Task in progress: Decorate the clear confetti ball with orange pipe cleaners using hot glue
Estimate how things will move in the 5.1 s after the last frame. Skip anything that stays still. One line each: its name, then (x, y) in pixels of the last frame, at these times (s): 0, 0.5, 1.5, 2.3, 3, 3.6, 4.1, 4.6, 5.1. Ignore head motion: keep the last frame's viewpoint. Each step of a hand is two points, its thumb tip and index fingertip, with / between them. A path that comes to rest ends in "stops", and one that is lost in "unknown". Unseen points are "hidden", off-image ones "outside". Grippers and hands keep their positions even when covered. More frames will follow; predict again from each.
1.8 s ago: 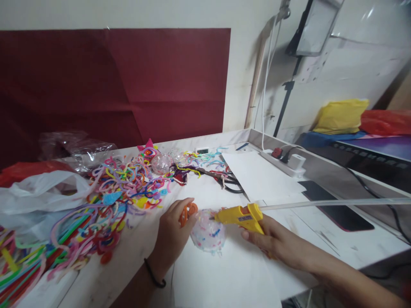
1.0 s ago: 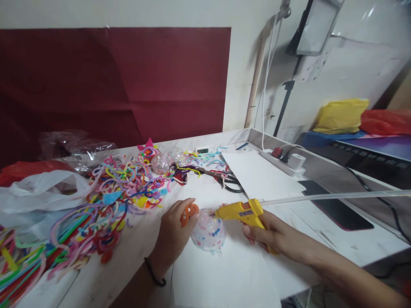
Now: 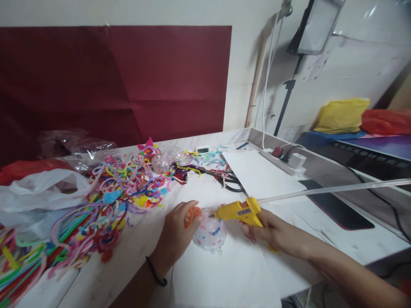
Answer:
yellow hot glue gun: (242, 210) (242, 205) (245, 187) (247, 183) (241, 186) stops
coiled orange pipe cleaner: (192, 216) (192, 216) (192, 215) (192, 214) (192, 215) (191, 214) (190, 214) (189, 212) (178, 206)
left hand: (196, 216)/(199, 204) (196, 216)/(199, 204) (198, 215)/(199, 204) (197, 215)/(198, 204) (196, 215)/(197, 203) (195, 215)/(197, 203) (194, 214)/(196, 203) (193, 213)/(194, 200) (189, 204)/(187, 205)
right hand: (239, 228)/(250, 238) (240, 218)/(243, 237) (242, 203)/(243, 204) (240, 196)/(241, 195) (242, 190)/(249, 190) (229, 179)/(229, 174) (219, 175)/(218, 170) (215, 150)/(216, 151) (208, 179)/(209, 185)

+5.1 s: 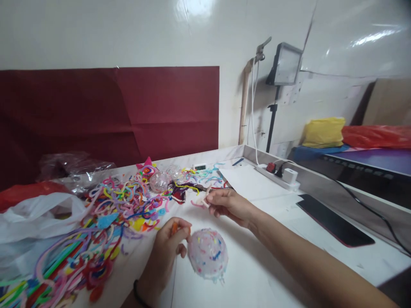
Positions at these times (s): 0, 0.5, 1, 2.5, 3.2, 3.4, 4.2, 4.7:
coiled orange pipe cleaner: (177, 228) (173, 234) (175, 234) (170, 232) (182, 242) (193, 255) (172, 233) (162, 223)
short pink pipe cleaner: (197, 204) (186, 217) (183, 214) (202, 206) (193, 230) (202, 236) (238, 298) (210, 202)
short cream pipe cleaner: (206, 200) (193, 225) (187, 221) (193, 222) (180, 279) (179, 272) (174, 246) (172, 235)
left hand: (188, 226)/(187, 227) (187, 226)/(185, 231) (187, 226)/(185, 237) (181, 221)/(182, 226) (187, 235)/(188, 248) (192, 242)/(194, 254) (185, 245)/(190, 251) (170, 216)/(170, 221)
right hand: (206, 198)/(208, 205) (192, 222)/(194, 224) (188, 218)/(190, 223) (205, 216)/(206, 221) (201, 241)/(203, 247) (205, 246)/(211, 252) (224, 273)/(225, 281) (216, 194)/(218, 198)

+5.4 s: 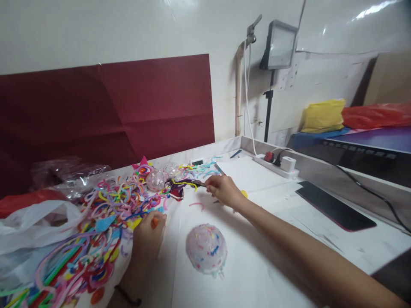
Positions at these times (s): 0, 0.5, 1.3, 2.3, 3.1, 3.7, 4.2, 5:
coiled orange pipe cleaner: (155, 222) (180, 243) (193, 222) (195, 228) (195, 228) (195, 226) (197, 229) (200, 231)
short cream pipe cleaner: (162, 240) hidden hidden hidden hidden hidden hidden (172, 224)
left hand: (166, 217)/(164, 220) (173, 216)/(191, 219) (190, 225)/(192, 219) (197, 232)/(195, 224) (197, 232)/(195, 233) (194, 227)/(189, 232) (197, 229)/(193, 235) (198, 227)/(201, 225)
right hand: (204, 187)/(203, 187) (193, 242)/(185, 233) (199, 222)/(199, 229) (199, 236)/(198, 226) (196, 222)/(203, 230) (197, 220)/(200, 223) (195, 229)/(201, 235) (198, 226)/(203, 236)

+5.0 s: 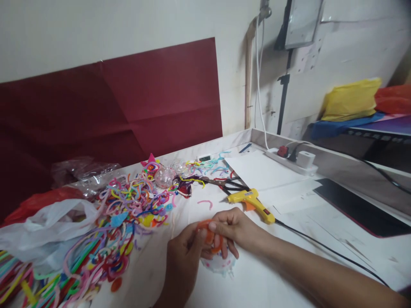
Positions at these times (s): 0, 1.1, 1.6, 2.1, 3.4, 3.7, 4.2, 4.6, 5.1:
coiled orange pipe cleaner: (209, 233) (217, 223) (218, 226) (218, 225) (217, 223) (216, 220) (211, 217) (211, 218) (215, 216)
left hand: (207, 229)/(210, 226) (209, 213)/(213, 223) (213, 217)/(213, 226) (214, 216)/(212, 231) (212, 216)/(212, 231) (214, 215)/(215, 226) (210, 213)/(211, 220) (216, 218)/(216, 225) (215, 223)/(220, 233)
right hand: (207, 229)/(212, 238) (215, 218)/(220, 225) (213, 218)/(219, 226) (213, 217)/(226, 226) (215, 220)/(221, 226) (217, 217)/(217, 215) (218, 216)/(221, 223) (220, 217)/(219, 225) (221, 220)/(223, 232)

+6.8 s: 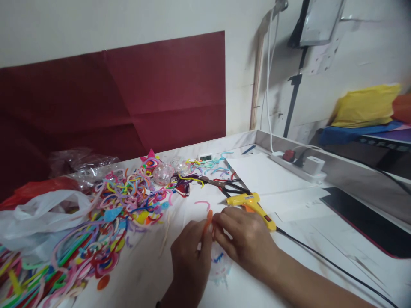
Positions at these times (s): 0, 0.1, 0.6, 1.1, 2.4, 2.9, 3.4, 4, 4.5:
left hand: (207, 226)/(214, 223) (208, 227)/(214, 222) (208, 222)/(213, 228) (207, 220)/(211, 225) (206, 218)/(208, 228) (205, 215)/(200, 210) (207, 218)/(207, 218) (208, 218)/(208, 217) (206, 218)/(205, 217)
right hand: (216, 224)/(217, 232) (217, 224)/(219, 234) (216, 222)/(213, 229) (214, 219)/(216, 227) (208, 227)/(211, 226) (208, 217)/(211, 221) (218, 221)/(217, 228) (218, 218)/(218, 227) (212, 225)/(215, 235)

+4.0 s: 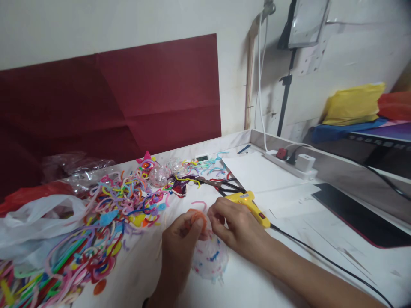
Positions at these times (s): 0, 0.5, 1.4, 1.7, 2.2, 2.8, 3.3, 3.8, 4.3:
right hand: (212, 217)/(212, 226) (206, 224)/(210, 234) (215, 212)/(214, 219) (207, 224)/(205, 228) (205, 225)/(209, 236) (211, 210)/(212, 217) (207, 223)/(205, 228) (207, 224)/(209, 233) (209, 219)/(210, 228)

